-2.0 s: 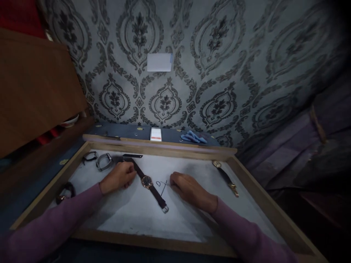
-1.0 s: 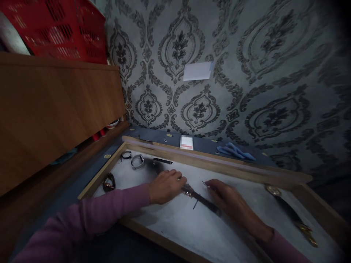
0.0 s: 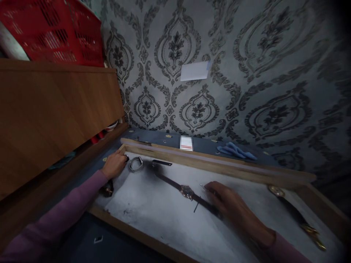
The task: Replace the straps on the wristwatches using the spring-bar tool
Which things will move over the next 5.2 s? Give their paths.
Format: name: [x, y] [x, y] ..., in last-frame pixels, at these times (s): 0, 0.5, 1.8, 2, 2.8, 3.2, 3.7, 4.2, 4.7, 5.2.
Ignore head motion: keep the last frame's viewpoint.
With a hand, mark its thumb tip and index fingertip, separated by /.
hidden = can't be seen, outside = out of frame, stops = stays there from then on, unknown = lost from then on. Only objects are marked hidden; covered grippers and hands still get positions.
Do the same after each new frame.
thin metal spring-bar tool: [203, 186] [203, 187] [200, 190] [199, 190] [201, 191] [197, 189] [194, 189] [195, 190] [197, 187] [198, 185]
left hand: [125, 161]/[125, 165] [136, 168]/[136, 168] [176, 184]/[171, 171] [176, 184]/[171, 170] [177, 179]/[180, 179] [187, 195]/[186, 190] [185, 198]/[182, 190] [189, 202]/[183, 201] [194, 199]/[185, 198] [194, 199]/[184, 197]
right hand: [208, 190]/[206, 195] [208, 190]/[206, 196] [203, 192]/[203, 200] [203, 192]/[203, 200] [206, 194]/[203, 196] [202, 194]/[200, 195] [199, 194]/[199, 198] [198, 195]/[199, 198] [200, 192]/[199, 194] [203, 191]/[203, 194]

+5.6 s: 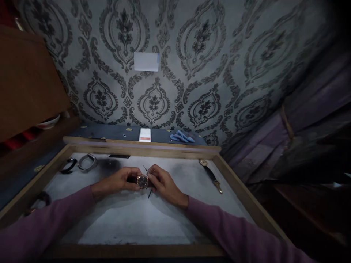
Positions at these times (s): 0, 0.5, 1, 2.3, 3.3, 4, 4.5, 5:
thin metal spring-bar tool: [146, 170] [150, 168] [146, 170] [146, 180] [152, 178] [152, 182] [154, 181] [150, 185]
left hand: [143, 188]/[141, 183] [143, 180]/[144, 176] [141, 175]/[143, 173] [145, 183]/[140, 188] [131, 166]/[133, 165] [144, 171]/[144, 181] [135, 171]/[138, 172] [147, 191]/[140, 193]
right hand: [148, 173]/[151, 178] [150, 170]/[151, 175] [147, 174]/[147, 177] [144, 182]/[148, 182] [149, 181]/[148, 183] [150, 187]/[150, 188] [153, 185]/[152, 187] [149, 186]/[148, 188]

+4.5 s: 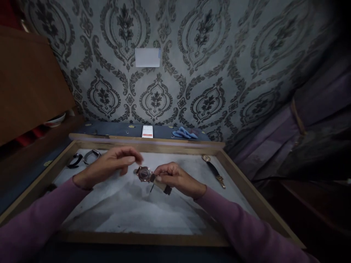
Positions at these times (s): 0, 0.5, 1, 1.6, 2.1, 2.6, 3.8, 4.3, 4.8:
wristwatch with brown leather strap: [144, 174] [140, 179] [138, 177] [139, 177] [142, 180] [141, 183] [141, 183] [140, 178] [139, 179]
left hand: [136, 164]/[139, 166] [149, 184]/[142, 186] [144, 179]/[140, 183] [146, 178]/[142, 181] [149, 180]/[145, 185] [148, 183]/[144, 187] [148, 182]/[143, 189] [147, 177]/[142, 184] [147, 178]/[142, 184]
right hand: [154, 178]/[154, 181] [150, 179]/[149, 182] [149, 170]/[150, 176] [153, 168]/[153, 175] [157, 175]/[154, 180] [156, 175]/[153, 183] [155, 177]/[152, 182] [152, 175]/[151, 181] [151, 177]/[149, 183]

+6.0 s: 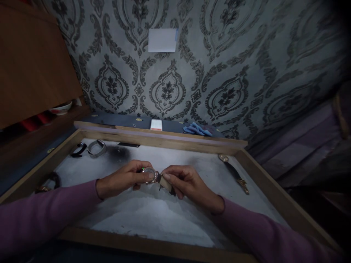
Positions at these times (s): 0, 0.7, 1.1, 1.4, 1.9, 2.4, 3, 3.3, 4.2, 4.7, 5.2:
right hand: [163, 174]/[159, 181] [164, 179]/[156, 183] [163, 178]/[157, 181] [165, 179]/[156, 181] [165, 179]/[156, 181] [165, 180]/[156, 183] [165, 179]/[156, 183] [166, 182]/[154, 181] [164, 178]/[156, 182] stops

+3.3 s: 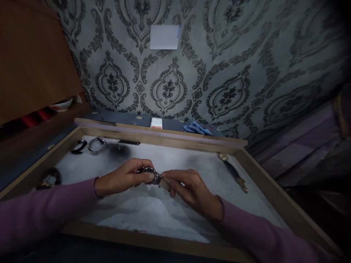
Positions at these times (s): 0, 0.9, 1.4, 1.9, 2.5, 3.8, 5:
thin metal spring-bar tool: [162, 175] [161, 173] [161, 173] [162, 173] [161, 173] [161, 173] [167, 166]
right hand: [166, 179]/[154, 178] [165, 176]/[156, 179] [165, 176]/[156, 178] [166, 175]/[158, 179] [166, 175]/[159, 180] [164, 174]/[160, 181] [170, 166]/[173, 175]

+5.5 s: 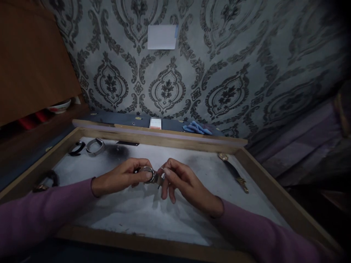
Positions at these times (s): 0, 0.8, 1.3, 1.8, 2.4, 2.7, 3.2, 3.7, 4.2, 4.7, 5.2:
thin metal spring-bar tool: [163, 169] [161, 172] [161, 173] [161, 173] [160, 174] [160, 174] [160, 176] [158, 182] [159, 177] stops
right hand: [163, 169]/[164, 177] [164, 172]/[162, 178] [162, 173]/[161, 178] [163, 174]/[161, 178] [163, 173]/[164, 181] [162, 174]/[165, 182] [161, 176]/[161, 190] [160, 181]/[167, 197] [162, 178]/[166, 194] stops

